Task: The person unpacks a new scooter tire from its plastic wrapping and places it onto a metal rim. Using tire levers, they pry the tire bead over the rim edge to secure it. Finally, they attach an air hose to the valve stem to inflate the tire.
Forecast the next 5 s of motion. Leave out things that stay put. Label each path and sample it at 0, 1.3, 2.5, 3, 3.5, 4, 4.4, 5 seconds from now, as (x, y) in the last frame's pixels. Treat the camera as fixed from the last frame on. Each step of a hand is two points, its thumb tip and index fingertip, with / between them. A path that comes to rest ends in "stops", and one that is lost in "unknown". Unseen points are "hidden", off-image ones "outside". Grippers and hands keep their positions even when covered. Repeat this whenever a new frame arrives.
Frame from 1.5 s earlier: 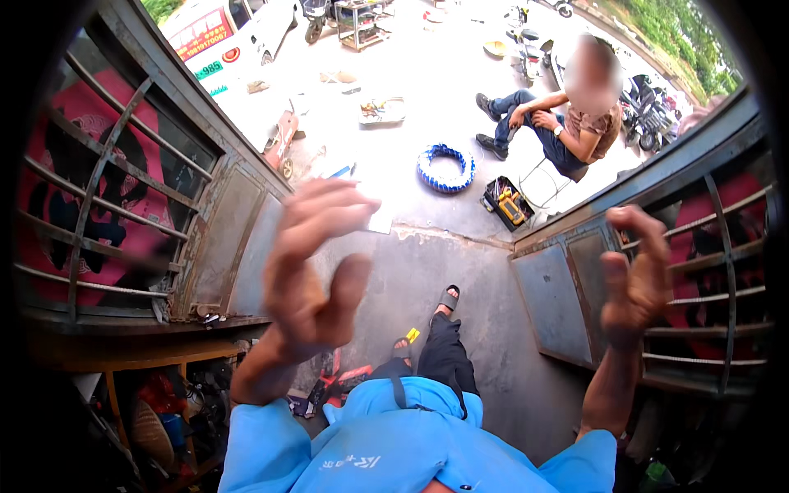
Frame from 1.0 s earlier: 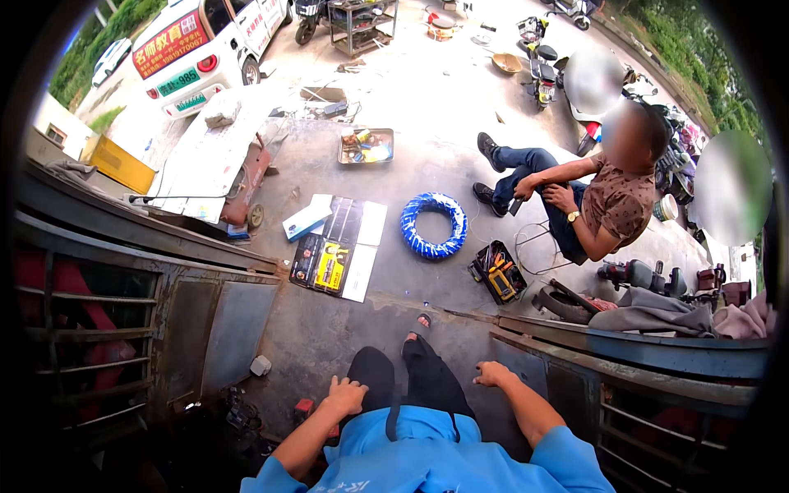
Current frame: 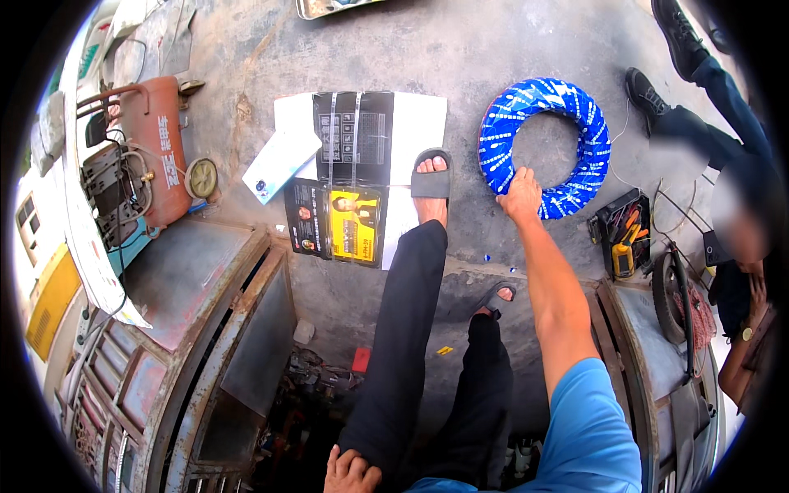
new black scooter tire: (544, 148) (721, 289) hidden hidden hidden hidden hidden hidden
blue plastic tire wrapping: (555, 200) (732, 298) hidden hidden hidden hidden hidden hidden
left hand: (376, 487)/(376, 472) outside/(406, 468) unknown

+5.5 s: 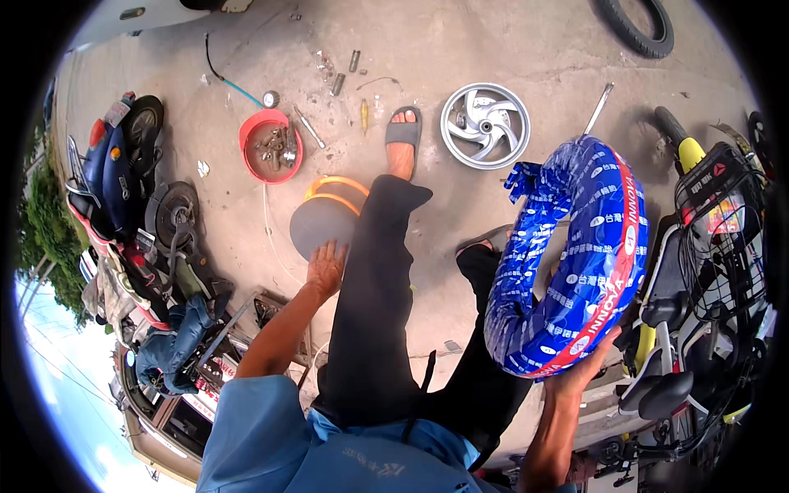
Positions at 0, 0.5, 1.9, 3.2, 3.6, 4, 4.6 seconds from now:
new black scooter tire: (570, 259) (527, 234) (499, 271) (503, 243) (488, 242) (494, 245) (498, 244)
blue plastic tire wrapping: (598, 259) (554, 233) (517, 260) (522, 229) (508, 212) (511, 223) (521, 232)
orange stool with gray seat: (329, 222) (377, 270) (449, 282) stops
left hand: (337, 270)/(343, 243) (322, 218)/(326, 200) (493, 268)/(522, 237) (481, 198)/(483, 185) (471, 160)/(465, 157) (477, 164)/(465, 164) (499, 214)/(496, 169)
right hand: (619, 329)/(592, 294) (564, 278)/(556, 267) (504, 266)/(507, 258) (490, 234)/(507, 214) (472, 235)/(485, 209) (465, 240)/(477, 217) (481, 241)/(493, 220)

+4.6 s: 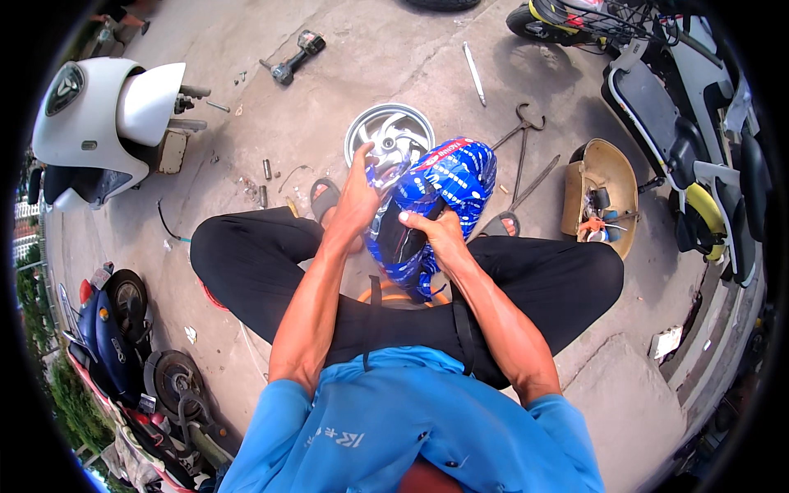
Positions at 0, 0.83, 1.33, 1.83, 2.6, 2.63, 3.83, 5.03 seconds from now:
new black scooter tire: (434, 216) (434, 213) (447, 192) (449, 190) (453, 193) (460, 192) (420, 219) (462, 197)
blue plastic tire wrapping: (444, 182) (443, 174) (440, 165) (443, 166) (450, 160) (458, 159) (387, 186) (437, 178)
left hand: (397, 173)/(373, 146) (407, 178)/(389, 165) (404, 236)/(407, 218) (404, 243)/(407, 229) (417, 254)/(427, 246) (407, 248)/(417, 242) (361, 175)/(365, 179) (445, 150)/(448, 157)
right hand: (405, 218)/(412, 198) (413, 207)/(417, 191) (427, 172)/(421, 172) (421, 173)/(421, 168) (450, 151)/(440, 150) (453, 150)/(442, 149) (435, 203)/(425, 193) (445, 207)/(475, 172)

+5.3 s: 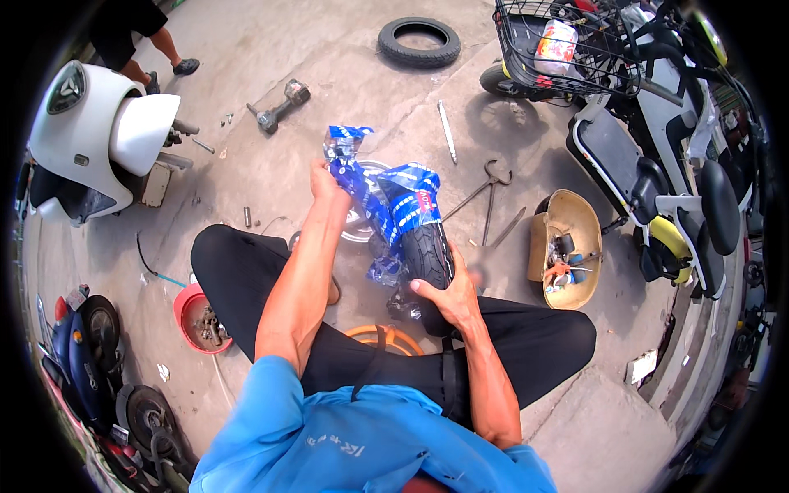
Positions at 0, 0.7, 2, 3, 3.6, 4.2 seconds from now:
new black scooter tire: (422, 253) (442, 243) (382, 249) (453, 250) (455, 273) (455, 273)
blue plastic tire wrapping: (385, 203) (336, 189) (324, 172) (373, 201) (439, 224) (491, 292)
left hand: (327, 162)/(339, 159) (271, 123)/(274, 132) (236, 112)/(241, 103) (395, 222)/(422, 183) (444, 220)/(452, 207) (513, 285)/(537, 237)
right hand: (417, 284)/(447, 244) (468, 331)/(473, 264) (381, 323)/(403, 270) (458, 244)/(478, 227) (499, 254)/(511, 221) (521, 291)/(534, 240)

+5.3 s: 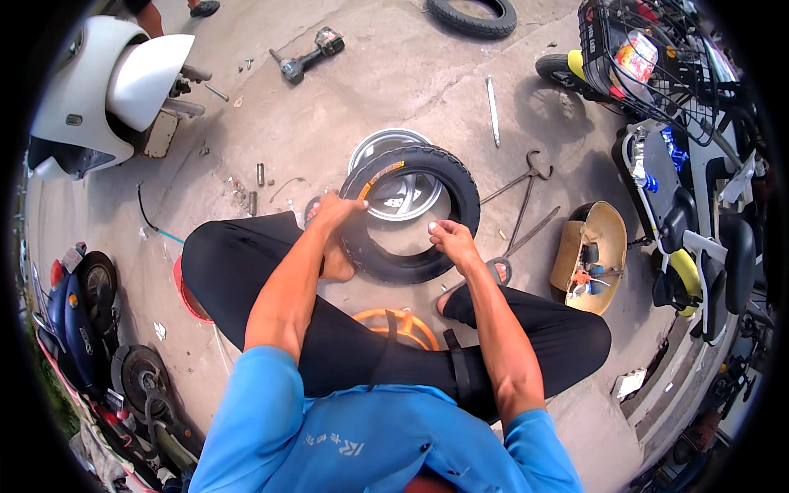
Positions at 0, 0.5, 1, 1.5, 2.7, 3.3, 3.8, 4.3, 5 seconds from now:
new black scooter tire: (409, 214) (455, 232) (484, 237) (488, 250) (467, 256) (473, 250) (474, 256) (465, 253) (466, 253)
small black tire spacer: hidden hidden (461, 265) (452, 279) hidden (408, 217) (581, 176) stops
left hand: (367, 210)/(340, 194) (446, 251)/(437, 204) (444, 197)/(424, 163) (453, 284)/(453, 258) (479, 284)/(477, 304) (442, 197)/(436, 202) (468, 235)/(458, 232) (480, 197)/(468, 198) (488, 168)/(482, 175)
right hand: (430, 223)/(434, 223) (485, 235)/(517, 195) (507, 256)/(552, 224) (509, 263)/(550, 255) (496, 237)/(508, 230) (517, 226)/(527, 229) (519, 229)/(522, 234) (500, 233)/(510, 235) (498, 236)/(516, 228)

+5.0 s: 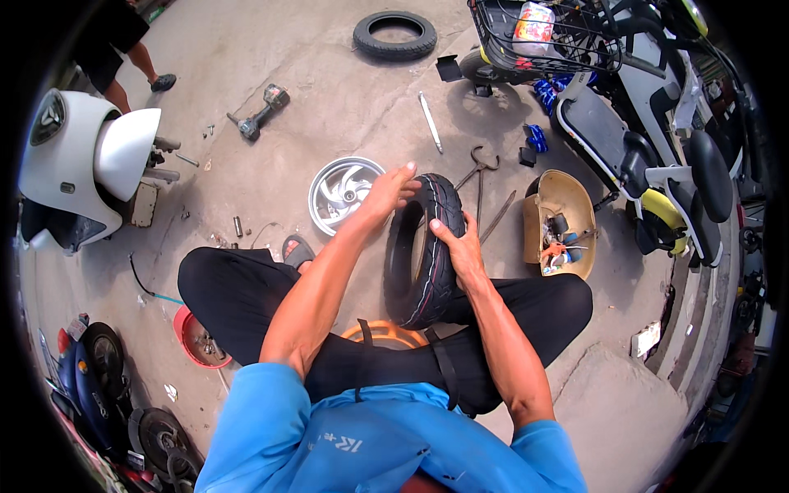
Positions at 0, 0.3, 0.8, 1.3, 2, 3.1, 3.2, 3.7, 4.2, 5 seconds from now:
new black scooter tire: (423, 250) (391, 262) (401, 237) (350, 186) (354, 197) (362, 225) (366, 224) (366, 221) (369, 217) (361, 220)
dark flat steel tire lever: (498, 216) (498, 216) (498, 216) (498, 216) (498, 216) (472, 183) (452, 176) (422, 172) (357, 185) (357, 224)
left hand: (413, 165)/(417, 176) (367, 240)/(397, 249) (404, 253)/(404, 265) (381, 224)/(364, 219) (329, 187)/(313, 151) (306, 201)/(307, 216) (308, 201)/(309, 219) (316, 201)/(316, 220) (319, 197)/(318, 218) (315, 206)/(324, 223)
right hand: (438, 221)/(462, 215) (408, 226)/(407, 219) (449, 210)/(447, 188) (400, 194)/(408, 187) (399, 217)/(411, 200) (474, 192)/(474, 193) (450, 183)/(455, 186) (435, 177)/(440, 183) (391, 180)/(403, 180) (378, 221)/(386, 219)

